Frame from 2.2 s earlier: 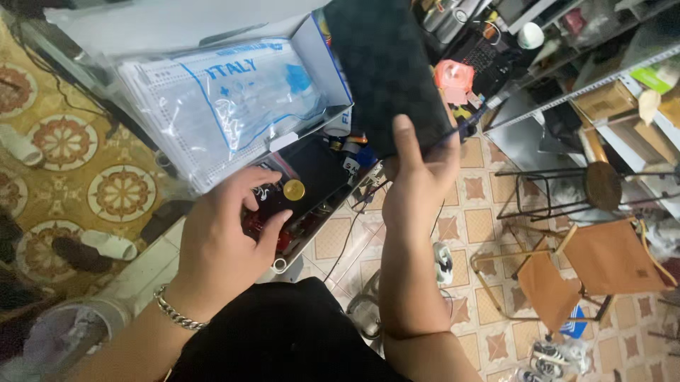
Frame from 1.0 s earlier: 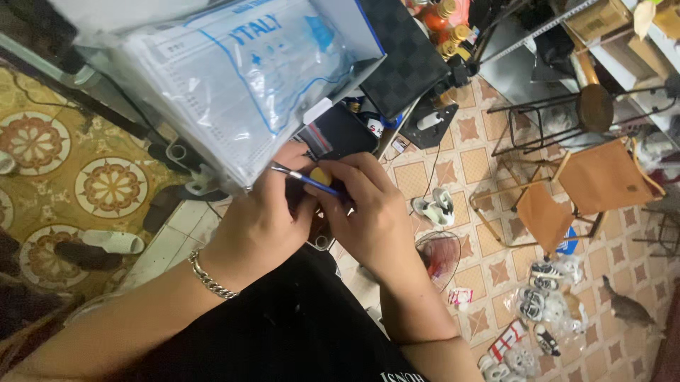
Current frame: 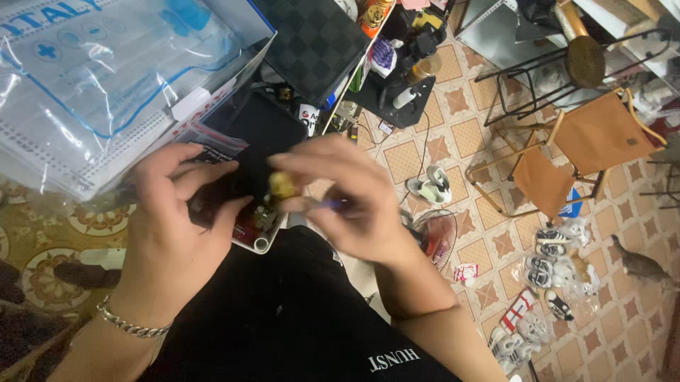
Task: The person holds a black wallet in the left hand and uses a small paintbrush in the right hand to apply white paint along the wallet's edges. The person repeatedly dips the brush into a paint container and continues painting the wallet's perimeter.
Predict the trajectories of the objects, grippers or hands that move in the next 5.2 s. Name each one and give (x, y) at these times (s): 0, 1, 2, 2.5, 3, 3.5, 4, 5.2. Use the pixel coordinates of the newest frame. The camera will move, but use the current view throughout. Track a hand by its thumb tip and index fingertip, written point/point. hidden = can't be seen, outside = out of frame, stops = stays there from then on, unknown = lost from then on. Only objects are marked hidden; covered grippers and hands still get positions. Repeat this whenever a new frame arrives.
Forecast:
black checkered wallet: (313, 45) (313, 45) outside (297, 68) (261, 200) (236, 289) outside (147, 320)
blue paintbrush: (331, 204) (454, 31) (451, 16) outside outside (355, 216) hidden (328, 247)
small gold jar lid: (282, 185) (438, 51) (398, 7) outside hidden hidden hidden hidden
left hand: (241, 202)/(198, 154) (273, 218)/(249, 193) (332, 21)/(330, 27) (332, 171)/(328, 192) unknown
right hand: (286, 204)/(280, 163) (425, 43)/(444, 34) (392, 24)/outside outside outside (308, 276)/(303, 233) outside/(197, 368) (283, 219)/(293, 222)

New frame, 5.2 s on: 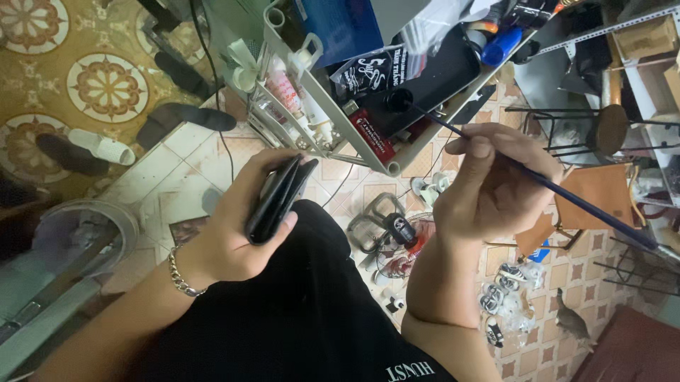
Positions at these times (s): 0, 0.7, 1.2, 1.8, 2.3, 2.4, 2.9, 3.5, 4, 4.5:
black checkered wallet: (278, 197) (295, 195) (309, 180) (329, 193) (326, 213) stops
blue paintbrush: (542, 180) (533, 153) (500, 133) (456, 210) (447, 241) (446, 242) (440, 248) (437, 249) (438, 243) (440, 238)
left hand: (291, 212)/(296, 156) (307, 211)/(307, 154) (312, 203)/(318, 140) (335, 212)/(333, 155) (324, 228)/(327, 164) (323, 230)/(323, 164) (320, 229)/(323, 167) (329, 224)/(321, 161) (326, 221)/(323, 157) (325, 228)/(322, 157)
right hand: (490, 141)/(502, 147) (506, 131)/(520, 135) (508, 130)/(509, 131) (459, 213)/(475, 203) (454, 239)/(464, 247) (453, 241)/(462, 250) (446, 244)/(455, 256) (442, 247)/(449, 254) (442, 240)/(452, 247) (448, 233)/(456, 243)

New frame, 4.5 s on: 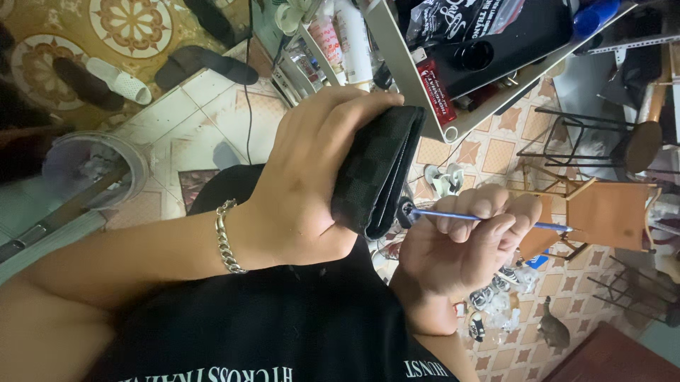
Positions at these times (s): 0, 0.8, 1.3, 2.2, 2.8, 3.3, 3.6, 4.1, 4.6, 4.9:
black checkered wallet: (378, 172) (380, 174) (381, 177) (379, 177) (377, 175) (372, 176) (375, 183) (378, 184) stops
left hand: (376, 186)/(394, 102) (383, 189)/(395, 104) (395, 185)/(397, 105) (389, 182)/(396, 107) (390, 185)/(394, 102) (390, 179)/(391, 104) (385, 191)/(396, 107) (389, 186)/(398, 109) (392, 192)/(405, 112) (386, 187)/(406, 111)
right hand: (504, 215)/(509, 228) (499, 214)/(506, 224) (499, 214)/(510, 223) (497, 218)/(506, 224) (496, 223)/(503, 230) (497, 228)/(504, 229) (508, 219)/(519, 223) (494, 213)/(509, 220) (500, 212)/(516, 219) (501, 207)/(519, 211)

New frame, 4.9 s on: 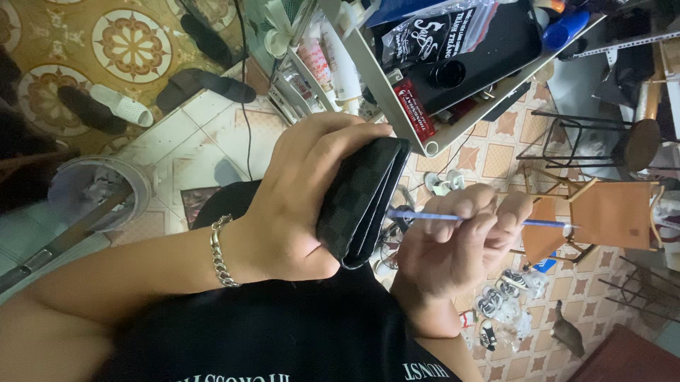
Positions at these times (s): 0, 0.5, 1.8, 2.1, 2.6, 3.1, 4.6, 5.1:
black checkered wallet: (363, 202) (340, 179) (346, 175) (356, 182) (366, 200) (364, 208) (371, 220) (369, 220)
blue paintbrush: (482, 220) (599, 155) (589, 156) (556, 201) (492, 211) (488, 211) (499, 198) (503, 200)
left hand: (368, 204)/(381, 132) (345, 182)/(359, 121) (363, 183)/(365, 117) (375, 198)/(375, 122) (382, 207)/(383, 131) (371, 214)/(384, 142) (377, 245)/(391, 151) (370, 240)/(387, 150)
right hand: (483, 217)/(502, 220) (568, 119)/(574, 134) (571, 124)/(584, 140) (571, 200)/(578, 195) (501, 212)/(505, 214) (492, 209)/(499, 212) (504, 194)/(511, 206) (516, 191)/(524, 201)

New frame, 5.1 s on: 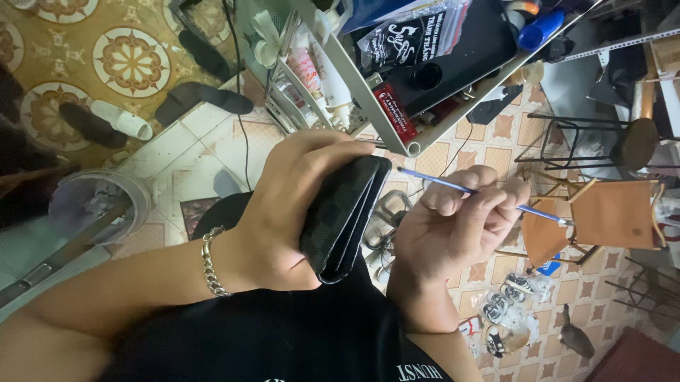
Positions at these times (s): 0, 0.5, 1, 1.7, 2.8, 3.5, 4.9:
black checkered wallet: (345, 218) (331, 202) (330, 202) (338, 216) (344, 240) (344, 241) (345, 248)
blue paintbrush: (484, 196) (562, 159) (557, 151) (512, 194) (478, 195) (477, 208) (475, 227)
left hand: (347, 237)/(361, 149) (343, 205)/(348, 143) (343, 209)/(346, 141) (355, 245)/(356, 150) (351, 259)/(367, 170) (354, 259)/(367, 170) (357, 264)/(368, 176)
right hand: (496, 187)/(505, 197) (518, 115)/(527, 127) (494, 101)/(509, 117) (528, 191)/(531, 184) (493, 193)/(503, 179) (496, 204)/(501, 189) (485, 225)/(508, 192)

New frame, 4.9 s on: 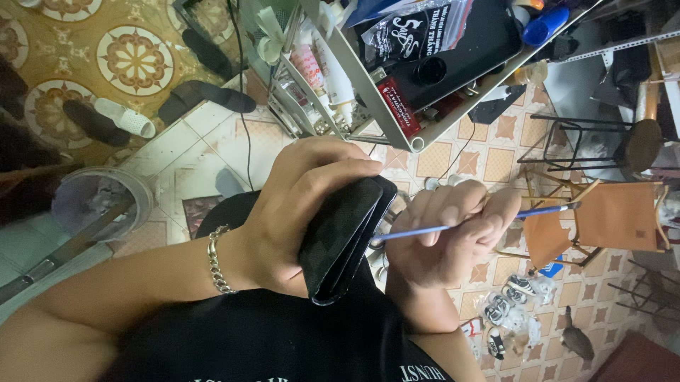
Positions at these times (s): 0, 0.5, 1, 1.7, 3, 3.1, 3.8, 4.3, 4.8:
black checkered wallet: (346, 239) (343, 223) (338, 225) (340, 224) (343, 226) (340, 223) (332, 213) (331, 205) (341, 213)
blue paintbrush: (478, 222) (475, 224) (459, 228) (462, 225) (476, 192) (516, 189) (554, 169) (561, 172) (482, 187)
left hand: (358, 255)/(370, 167) (351, 238)/(362, 156) (336, 270)/(356, 157) (357, 239)/(356, 155) (352, 244)/(363, 157) (354, 238)/(360, 155) (339, 218)/(348, 148) (342, 220)/(347, 142) (340, 268)/(362, 146)
right hand: (489, 220)/(512, 186) (489, 222)/(484, 217) (467, 223)/(477, 206) (473, 219)/(474, 206) (486, 189)/(491, 195) (511, 178)/(511, 184) (494, 108)/(506, 135) (535, 130)/(539, 151) (497, 180)/(506, 176)

